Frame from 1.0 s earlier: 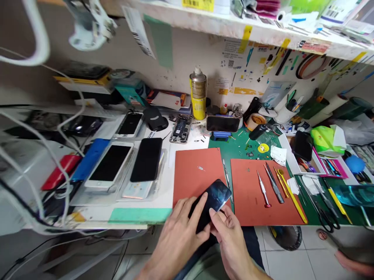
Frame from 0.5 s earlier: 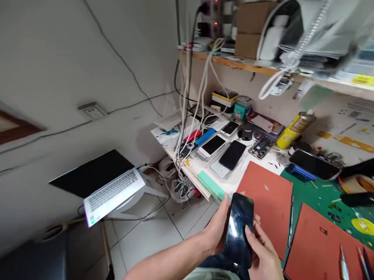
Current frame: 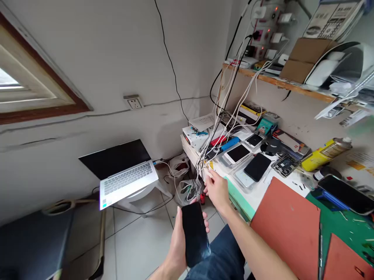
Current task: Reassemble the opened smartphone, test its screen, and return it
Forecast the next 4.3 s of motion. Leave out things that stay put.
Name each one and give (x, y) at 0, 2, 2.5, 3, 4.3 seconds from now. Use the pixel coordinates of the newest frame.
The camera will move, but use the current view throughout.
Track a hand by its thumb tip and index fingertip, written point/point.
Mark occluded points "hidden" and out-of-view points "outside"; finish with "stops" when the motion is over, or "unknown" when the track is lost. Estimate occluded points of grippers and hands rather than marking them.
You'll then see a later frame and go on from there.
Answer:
black smartphone: (195, 233) hidden (230, 213) (272, 238) (284, 244)
white charging cable: (206, 173) hidden (272, 276) outside outside

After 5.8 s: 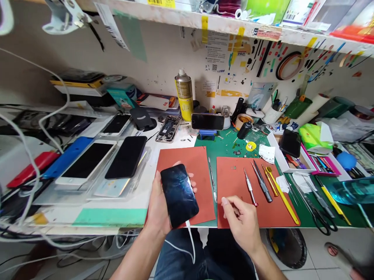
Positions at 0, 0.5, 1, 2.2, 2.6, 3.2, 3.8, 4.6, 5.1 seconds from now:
black smartphone: (179, 195) (176, 196) (176, 197) (171, 201) (171, 199) (176, 196) (192, 177) stops
white charging cable: (193, 253) (194, 246) (194, 246) (192, 254) (191, 247) (194, 249) (194, 228) (198, 227) (198, 228)
left hand: (164, 171)/(180, 163) (160, 173)/(177, 164) (161, 174)/(177, 165) (149, 181)/(168, 168) (151, 179)/(169, 168) (155, 174)/(173, 166) (183, 152)/(198, 152) (180, 153)/(201, 155) (181, 152)/(199, 150)

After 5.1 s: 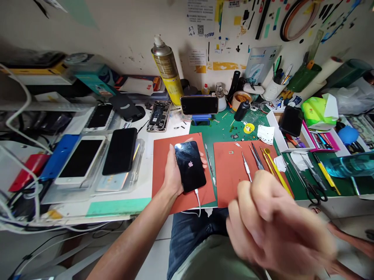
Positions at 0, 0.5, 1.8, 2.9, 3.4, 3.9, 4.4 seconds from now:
black smartphone: (191, 166) (190, 166) (189, 166) (190, 166) (189, 169) (190, 177) (191, 183)
white charging cable: (199, 212) (199, 215) (194, 225) (198, 218) (194, 215) (199, 223) (202, 225)
left hand: (174, 143)/(193, 139) (172, 143)/(194, 139) (169, 145)/(193, 143) (170, 145)/(191, 141) (171, 145)/(192, 140) (172, 155)/(189, 148) (171, 161)/(191, 153)
right hand: (268, 194)/(242, 216) (225, 184)/(230, 199) (192, 192)/(202, 197) (207, 209)/(202, 213) (207, 198)/(204, 206) (221, 196)/(215, 201) (210, 205)/(209, 206)

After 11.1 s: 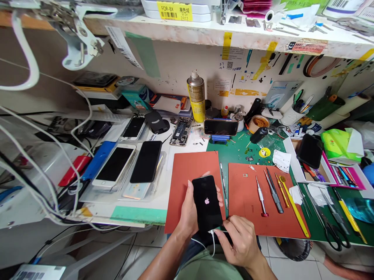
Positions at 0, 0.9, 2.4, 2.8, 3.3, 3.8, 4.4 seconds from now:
left hand: (193, 180)/(210, 174) (190, 177)/(211, 174) (192, 177)/(211, 172) (188, 179)/(209, 171) (191, 180)/(209, 172) (193, 180)/(208, 172) (188, 181)/(200, 169)
right hand: (220, 229)/(221, 229) (225, 189)/(222, 197) (232, 226)/(231, 215) (221, 223)/(219, 215) (223, 224)/(218, 216) (223, 225)/(218, 215) (218, 234)/(218, 224)

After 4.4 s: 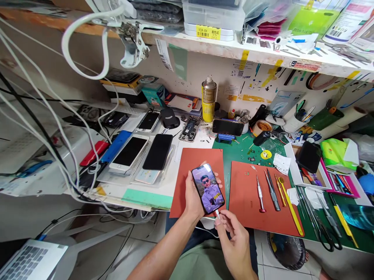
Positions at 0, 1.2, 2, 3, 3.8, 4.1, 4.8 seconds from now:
black smartphone: (207, 188) (209, 189) (208, 189) (213, 202) (216, 206) (216, 206) (216, 209)
white charging cable: (210, 233) (207, 228) (206, 220) hidden hidden hidden hidden
left hand: (195, 170)/(206, 162) (194, 170)/(208, 162) (193, 170)/(206, 163) (202, 176)/(216, 169) (197, 189)/(213, 177) (197, 191)/(212, 178) (207, 195)/(211, 181)
right hand: (218, 221)/(218, 214) (218, 219)/(213, 214) (216, 225)/(211, 221) unknown

